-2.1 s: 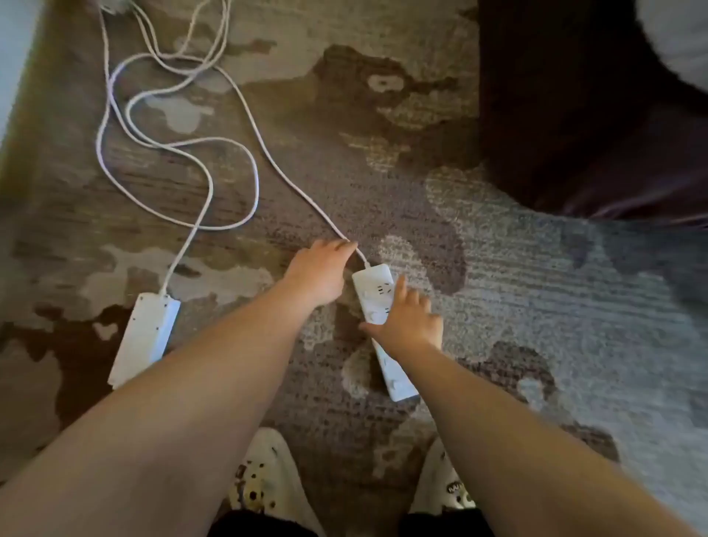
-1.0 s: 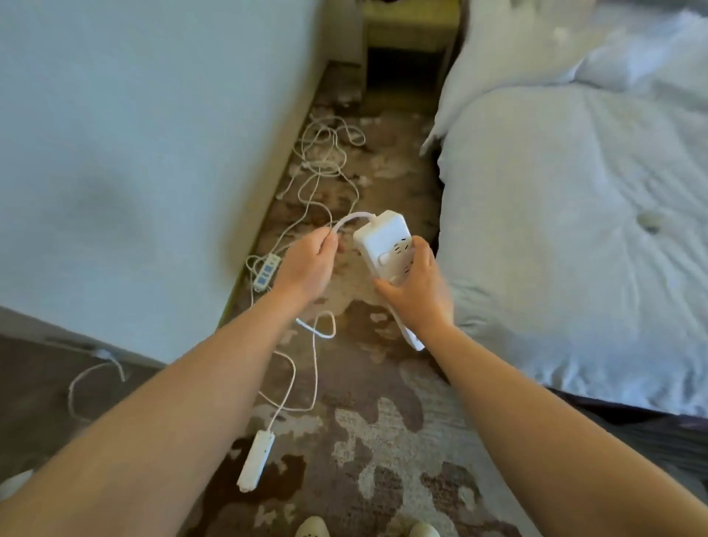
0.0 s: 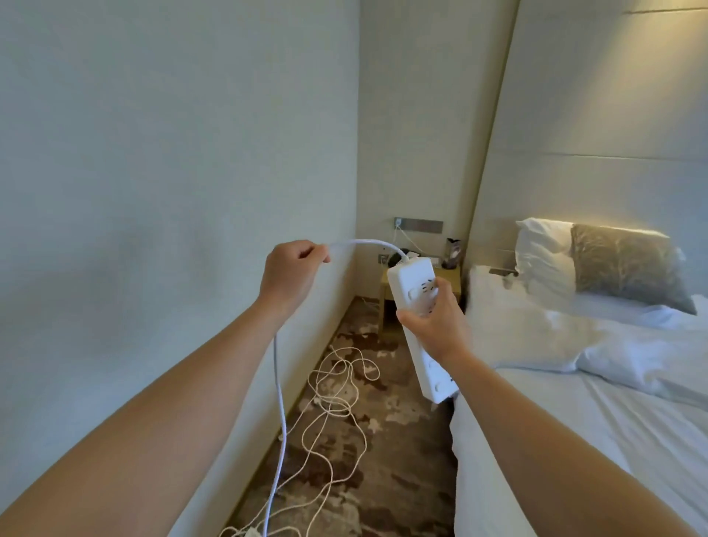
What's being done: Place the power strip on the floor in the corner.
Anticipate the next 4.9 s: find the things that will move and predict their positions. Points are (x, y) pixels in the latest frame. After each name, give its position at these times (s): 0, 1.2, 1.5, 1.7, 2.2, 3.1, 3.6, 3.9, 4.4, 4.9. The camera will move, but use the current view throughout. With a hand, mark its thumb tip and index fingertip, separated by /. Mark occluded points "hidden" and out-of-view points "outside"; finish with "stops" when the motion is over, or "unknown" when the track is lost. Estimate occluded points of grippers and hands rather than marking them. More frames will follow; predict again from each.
white power strip: (426, 329) (411, 205) (402, 189) (397, 180) (360, 207) (359, 287) (352, 313) stops
white power strip cable: (331, 246) (364, 198) (356, 165) (362, 134) (331, 217) (339, 305) (335, 331) (334, 336) (335, 332) (332, 337)
left hand: (322, 248)/(330, 264) (369, 192)/(373, 197) (361, 162)/(365, 167) (365, 133)/(369, 138) (335, 213)/(340, 215) (337, 306)/(340, 309) (334, 328)/(334, 333) (334, 333)/(334, 338) (335, 328)/(335, 332) (333, 336)/(335, 338)
right hand: (399, 310)/(429, 279) (403, 184)/(412, 175) (392, 172)/(401, 163) (387, 163)/(396, 155) (356, 206)/(352, 197) (359, 296)/(346, 293) (354, 322)/(342, 321) (351, 328)/(340, 327) (342, 331)/(341, 324) (345, 329)/(345, 321)

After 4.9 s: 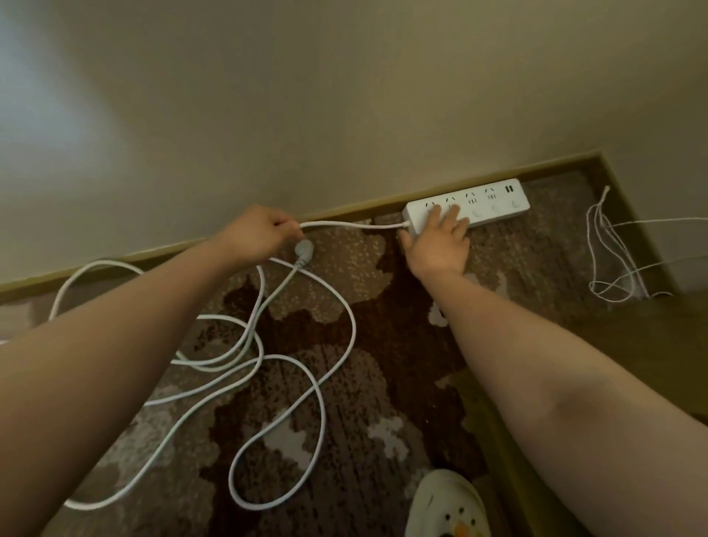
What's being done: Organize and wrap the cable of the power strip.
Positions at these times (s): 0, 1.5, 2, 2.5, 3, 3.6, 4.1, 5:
white power strip: (467, 207) (481, 231) stops
white power strip cable: (310, 224) (256, 162) (322, 140) (373, 117) (395, 137) (404, 141) (469, 126) (400, 142)
left hand: (298, 225)/(300, 238) (176, 190)/(194, 210) (206, 216)/(222, 233) (304, 208)/(316, 229) (321, 251)/(328, 275) (305, 275)/(311, 292) (209, 282)/(213, 295) (295, 266)/(288, 285)
right hand: (407, 230)/(443, 208) (343, 146)/(344, 188) (434, 124)/(417, 154) (369, 153)/(335, 177) (393, 130)/(369, 161) (394, 147)/(388, 174) (460, 128)/(452, 146) (396, 133)/(385, 150)

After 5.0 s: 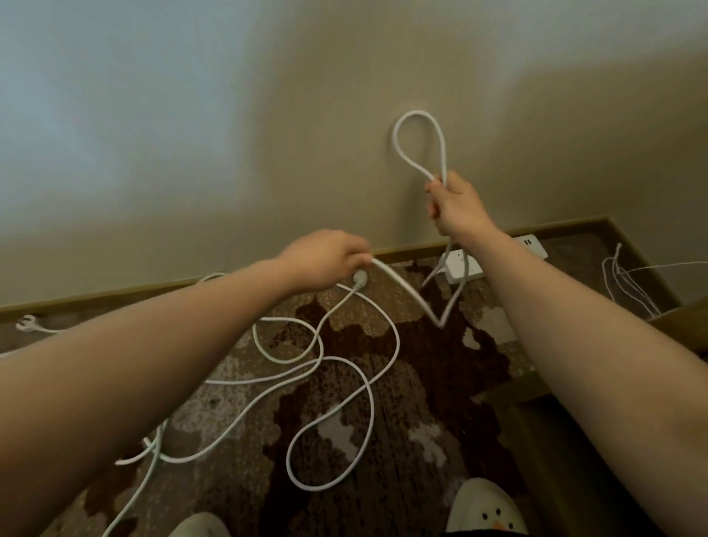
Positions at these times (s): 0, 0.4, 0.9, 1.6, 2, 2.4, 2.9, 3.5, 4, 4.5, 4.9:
white power strip cable: (438, 183) (411, 216) (434, 215) (464, 202) (460, 198) (483, 203) (443, 206) (430, 211) (457, 195) (501, 188) (479, 183)
left hand: (369, 256)/(362, 270) (391, 237)/(379, 246) (353, 239)/(347, 253) (314, 244)/(315, 263) (416, 185)/(423, 211) (325, 245)/(327, 257) (384, 244)/(394, 256) (411, 248)/(416, 260) (385, 281)/(396, 294) (319, 287)/(321, 298) (384, 309)/(389, 314)
right hand: (435, 182)/(428, 192) (406, 217)/(399, 229) (428, 211)/(423, 227) (465, 196)/(461, 223) (461, 195)/(451, 221) (484, 199)/(471, 222) (438, 205)/(429, 222) (414, 212)/(413, 223) (449, 187)/(443, 203) (493, 180)/(482, 192) (471, 176)/(468, 191)

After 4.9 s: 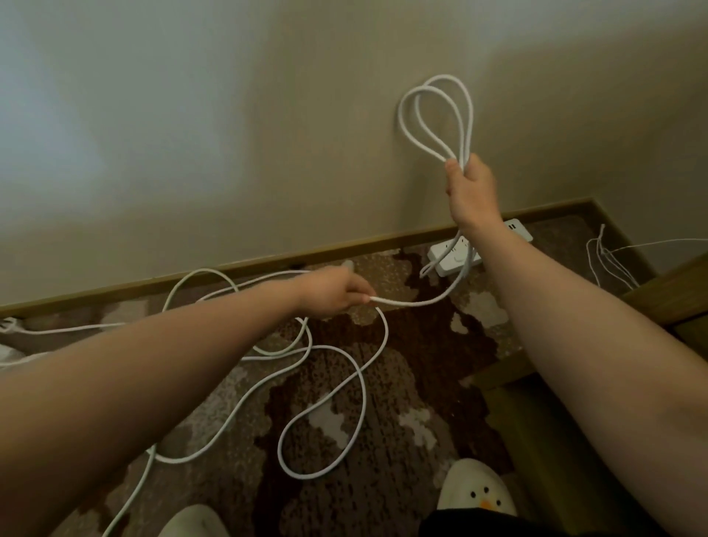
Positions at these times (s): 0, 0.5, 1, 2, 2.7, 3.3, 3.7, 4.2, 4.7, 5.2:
white power strip cable: (458, 166) (461, 164) (417, 206) (399, 210) (435, 189) (446, 200) (437, 196) (422, 198) (429, 192) (454, 176)
left hand: (368, 297)/(373, 301) (306, 281)/(306, 288) (399, 235)/(388, 246) (325, 192)/(319, 210) (335, 129)/(342, 156) (331, 217)/(332, 233) (389, 223)/(397, 241) (400, 228)/(404, 246) (384, 258)/(390, 272) (348, 272)/(352, 287)
right hand: (451, 159)/(448, 175) (456, 157)/(451, 173) (405, 197)/(402, 206) (385, 212)/(405, 231) (425, 179)/(426, 210) (439, 187)/(435, 217) (429, 190)/(424, 212) (400, 201)/(407, 210) (416, 186)/(413, 200) (444, 168)/(440, 176)

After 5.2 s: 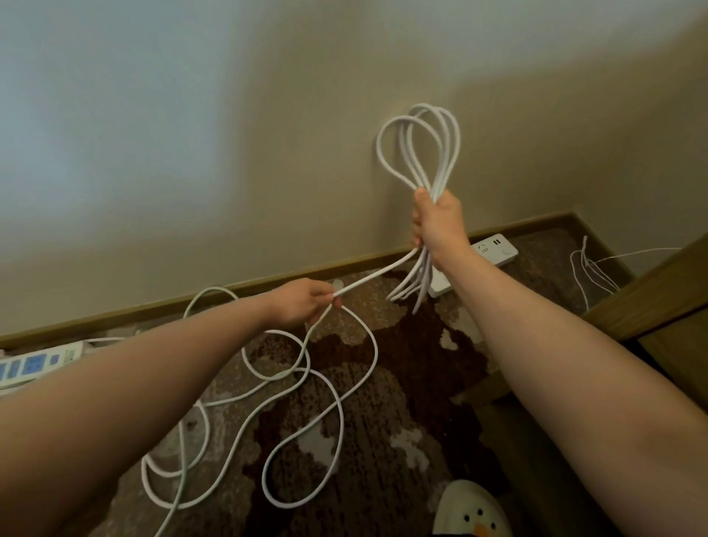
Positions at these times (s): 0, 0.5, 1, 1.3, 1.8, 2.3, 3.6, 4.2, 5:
white power strip cable: (430, 197) (435, 188) (450, 187) (423, 192) (446, 178) (392, 222) (400, 210) (411, 175) (430, 176)
left hand: (332, 293)/(336, 308) (327, 305)/(330, 315) (256, 297)/(255, 311) (325, 243)/(326, 257) (252, 287)/(250, 302) (372, 236)/(363, 250) (306, 249)/(307, 268) (277, 195)/(281, 222) (308, 204)/(319, 229)
right hand: (421, 190)/(417, 197) (424, 181)/(420, 192) (441, 179)/(437, 186) (413, 183)/(412, 194) (434, 168)/(430, 178) (380, 219)/(384, 234) (379, 209)/(392, 222) (393, 166)/(404, 194) (418, 159)/(414, 189)

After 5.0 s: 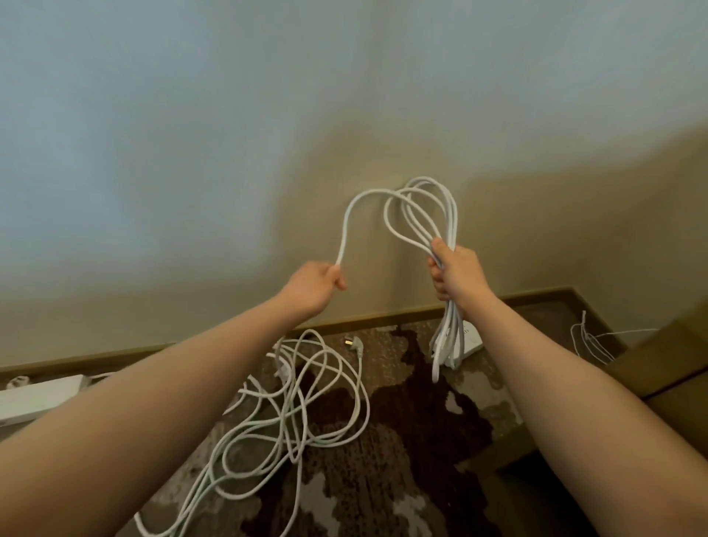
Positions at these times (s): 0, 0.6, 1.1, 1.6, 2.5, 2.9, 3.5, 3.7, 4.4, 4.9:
white power strip cable: (444, 252) (442, 248) (424, 259) (421, 260) (429, 260) (450, 248) (460, 250) (459, 248) (465, 218) (460, 230)
left hand: (338, 268)/(345, 289) (365, 159)/(380, 178) (383, 272)/(392, 290) (403, 282)/(408, 298) (373, 339)/(376, 356) (322, 342)/(312, 367) (324, 289)/(325, 309) (307, 320)/(298, 347) (383, 131)/(363, 155) (295, 335)/(291, 342)
right hand: (434, 237)/(429, 261) (434, 236)/(429, 260) (411, 248)/(400, 264) (398, 263)/(413, 271) (414, 253)/(416, 268) (437, 237)/(436, 248) (449, 240)/(444, 249) (448, 237)/(442, 246) (452, 205)/(447, 216) (449, 217)/(445, 229)

